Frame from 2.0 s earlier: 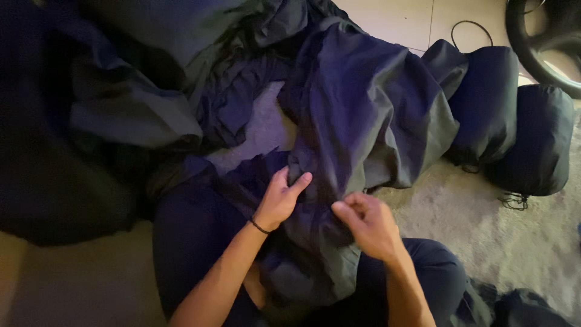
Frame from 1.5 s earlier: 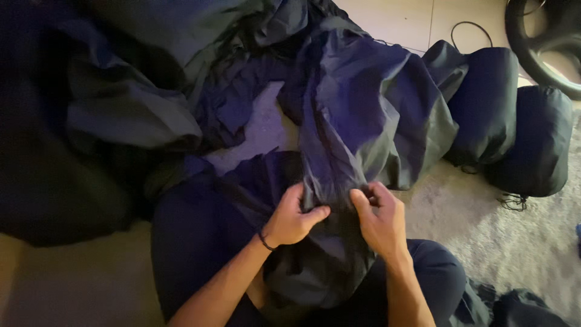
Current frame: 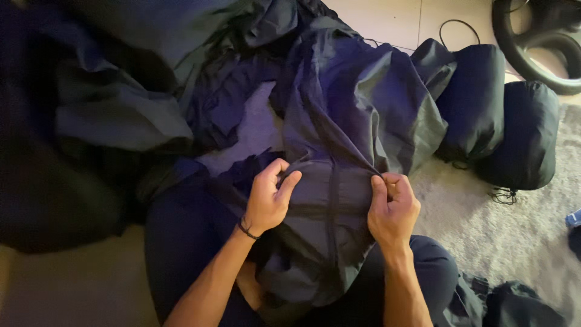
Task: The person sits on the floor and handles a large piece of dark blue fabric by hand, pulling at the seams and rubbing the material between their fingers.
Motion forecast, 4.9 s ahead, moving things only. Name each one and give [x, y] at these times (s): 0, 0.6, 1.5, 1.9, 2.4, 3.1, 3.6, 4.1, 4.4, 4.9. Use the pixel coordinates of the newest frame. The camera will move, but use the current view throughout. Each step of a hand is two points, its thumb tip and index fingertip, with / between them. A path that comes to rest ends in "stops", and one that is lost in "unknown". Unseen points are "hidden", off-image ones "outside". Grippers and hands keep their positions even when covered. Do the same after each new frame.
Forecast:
left hand: [298, 172]/[291, 184] [286, 170]/[285, 179] [283, 175]/[275, 175] [299, 181]/[297, 168] [331, 222]/[333, 209] [306, 181]/[315, 175] [300, 169]/[296, 192] [297, 181]/[303, 184] [310, 206]/[320, 206] [301, 174]/[288, 165]
right hand: [381, 176]/[380, 181] [365, 180]/[364, 184] [348, 202]/[346, 197] [333, 223]/[343, 229] [354, 192]/[351, 201] [368, 184]/[364, 195] [363, 186]/[359, 198] [360, 194]/[371, 198] [351, 192]/[343, 186] [341, 192]/[339, 196]

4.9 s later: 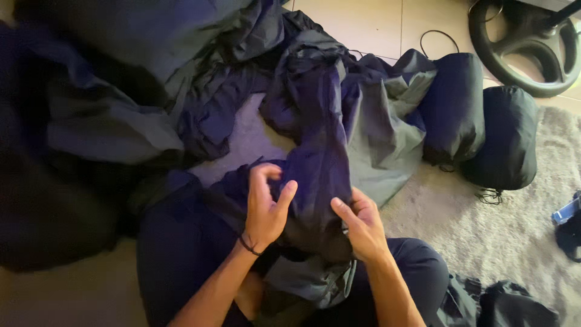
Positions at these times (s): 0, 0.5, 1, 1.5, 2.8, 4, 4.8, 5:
left hand: [291, 181]/[278, 173] [299, 188]/[290, 200] [306, 198]/[292, 184] [302, 195]/[294, 175] [306, 191]/[313, 182] [297, 185]/[295, 199] [300, 201]/[295, 196] [304, 194]/[294, 189]
right hand: [330, 197]/[328, 201] [328, 212]/[339, 219] [345, 187]/[341, 200] [347, 191]/[356, 201] [344, 207]/[332, 190] [331, 197]/[333, 210] [334, 192]/[336, 209] [347, 192]/[347, 207]

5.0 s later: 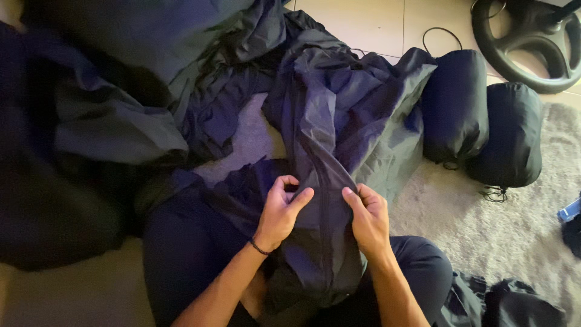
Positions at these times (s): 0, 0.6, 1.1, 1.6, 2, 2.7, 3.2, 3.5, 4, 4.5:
left hand: [306, 192]/[297, 187] [306, 204]/[306, 205] [293, 205]/[294, 191] [307, 192]/[304, 185] [309, 191]/[307, 180] [298, 207]/[296, 191] [311, 183]/[314, 186] [301, 183]/[301, 191] [302, 183]/[304, 190] [294, 181]/[288, 190]
right hand: [349, 190]/[349, 204] [344, 188]/[345, 207] [334, 207]/[344, 199] [334, 186]/[332, 195] [348, 187]/[346, 204] [342, 209]/[347, 197] [334, 188]/[338, 202] [346, 186]/[347, 205] [337, 193]/[343, 196] [344, 192]/[338, 196]

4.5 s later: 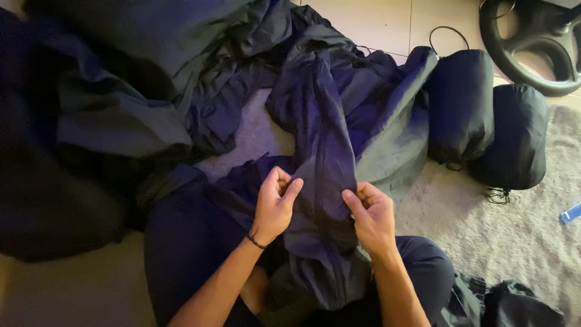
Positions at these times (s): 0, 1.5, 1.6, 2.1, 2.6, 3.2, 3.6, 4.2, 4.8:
left hand: [298, 179]/[292, 188] [299, 180]/[294, 190] [301, 182]/[294, 193] [309, 215]/[311, 201] [305, 181]/[299, 203] [313, 197]/[302, 180] [301, 180]/[300, 186] [308, 203]/[302, 188] [303, 201]/[317, 177]
right hand: [348, 191]/[343, 195] [350, 188]/[350, 211] [352, 188]/[350, 215] [339, 194]/[349, 198] [343, 193]/[340, 191] [357, 184]/[364, 213] [351, 199]/[357, 200] [376, 189]/[372, 188] [370, 187]/[363, 191]

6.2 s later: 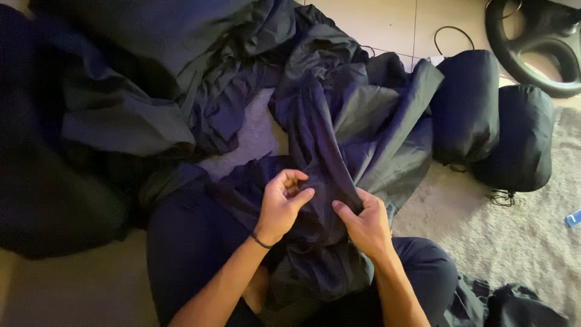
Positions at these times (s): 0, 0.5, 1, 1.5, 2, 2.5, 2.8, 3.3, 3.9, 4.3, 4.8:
left hand: [312, 193]/[306, 179] [306, 209]/[307, 189] [310, 183]/[309, 202] [302, 178]/[298, 196] [319, 198]/[306, 205] [320, 181]/[324, 189] [309, 176]/[310, 182] [323, 201]/[317, 192] [314, 184]/[315, 184] [304, 179]/[304, 187] [315, 203]/[317, 190]
right hand: [335, 202]/[337, 202] [325, 217]/[332, 203] [347, 189]/[354, 210] [337, 195]/[341, 207] [373, 187]/[351, 185] [357, 189]/[359, 209] [357, 191]/[358, 213] [352, 192]/[352, 189] [359, 194]/[352, 190] [348, 193]/[359, 200] [353, 199]/[343, 198]

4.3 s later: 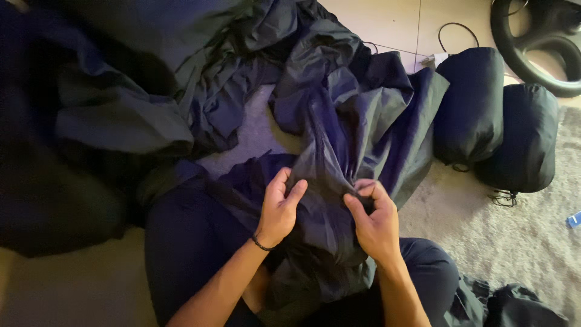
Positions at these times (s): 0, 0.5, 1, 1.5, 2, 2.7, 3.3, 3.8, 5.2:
left hand: [304, 179]/[305, 187] [315, 204]/[318, 190] [315, 188]/[319, 186] [314, 186]/[315, 171] [318, 193]/[320, 168] [323, 208]/[322, 168] [306, 178]/[304, 173] [329, 202]/[324, 187] [318, 181]/[321, 190]
right hand: [349, 194]/[360, 201] [354, 200]/[344, 199] [359, 186]/[362, 191] [358, 193]/[366, 197] [356, 187]/[359, 195] [364, 189]/[358, 196] [337, 205]/[335, 207] [330, 212]/[344, 210] [379, 184]/[375, 188]

